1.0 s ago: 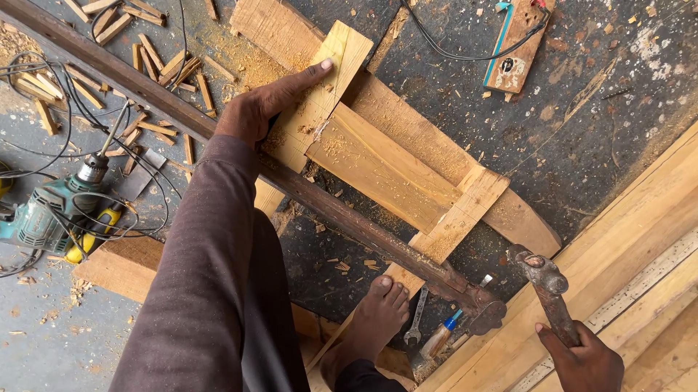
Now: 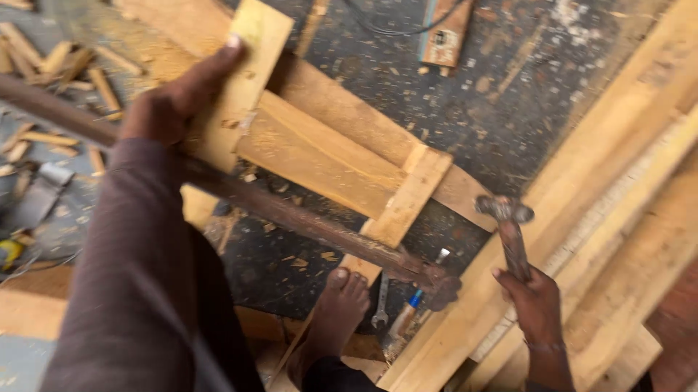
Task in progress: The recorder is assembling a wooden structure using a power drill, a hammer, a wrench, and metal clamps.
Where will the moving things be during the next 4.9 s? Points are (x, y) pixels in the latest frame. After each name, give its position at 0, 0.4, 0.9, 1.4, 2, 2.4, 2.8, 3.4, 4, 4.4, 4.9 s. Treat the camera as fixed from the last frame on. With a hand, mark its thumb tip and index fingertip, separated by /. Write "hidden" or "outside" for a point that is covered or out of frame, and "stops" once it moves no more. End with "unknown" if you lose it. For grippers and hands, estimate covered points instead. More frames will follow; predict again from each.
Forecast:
ball-peen hammer with reddish-brown handle: (511, 237) (514, 186) (498, 191) (487, 186) stops
silver open-ended wrench: (383, 298) (383, 298) (383, 298) (383, 298) (435, 329) (432, 326) hidden hidden (416, 367) (432, 345) hidden
left hand: (241, 45)/(241, 66) (254, 54)/(248, 76) (256, 66)/(251, 69) unknown
right hand: (498, 270)/(505, 282) (507, 233)/(513, 204) (499, 255)/(517, 237) (382, 309)/(394, 307) (416, 340)/(408, 331) (419, 336)/(412, 332) (417, 326)/(410, 326) (401, 319)/(411, 309) (418, 332)/(419, 327) (422, 347)/(424, 343) (406, 333)/(412, 316)

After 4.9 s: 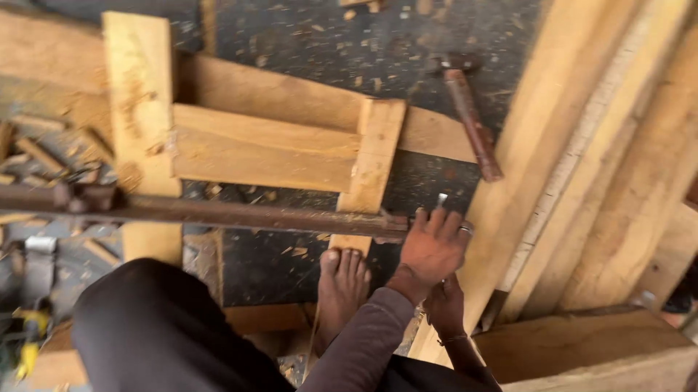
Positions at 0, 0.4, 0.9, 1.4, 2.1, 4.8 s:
silver open-ended wrench: hidden hidden hidden (577, 263) (589, 157) hidden
left hand: (465, 250)/(465, 236) (455, 245)/(455, 236) (455, 245)/(457, 230) (465, 246)/(468, 220) (462, 239)/(470, 212) unknown
right hand: (438, 288)/(439, 270) (428, 276)/(433, 259) (390, 269)/(398, 253) (548, 283)/(541, 268) (509, 196)/(508, 184) unknown

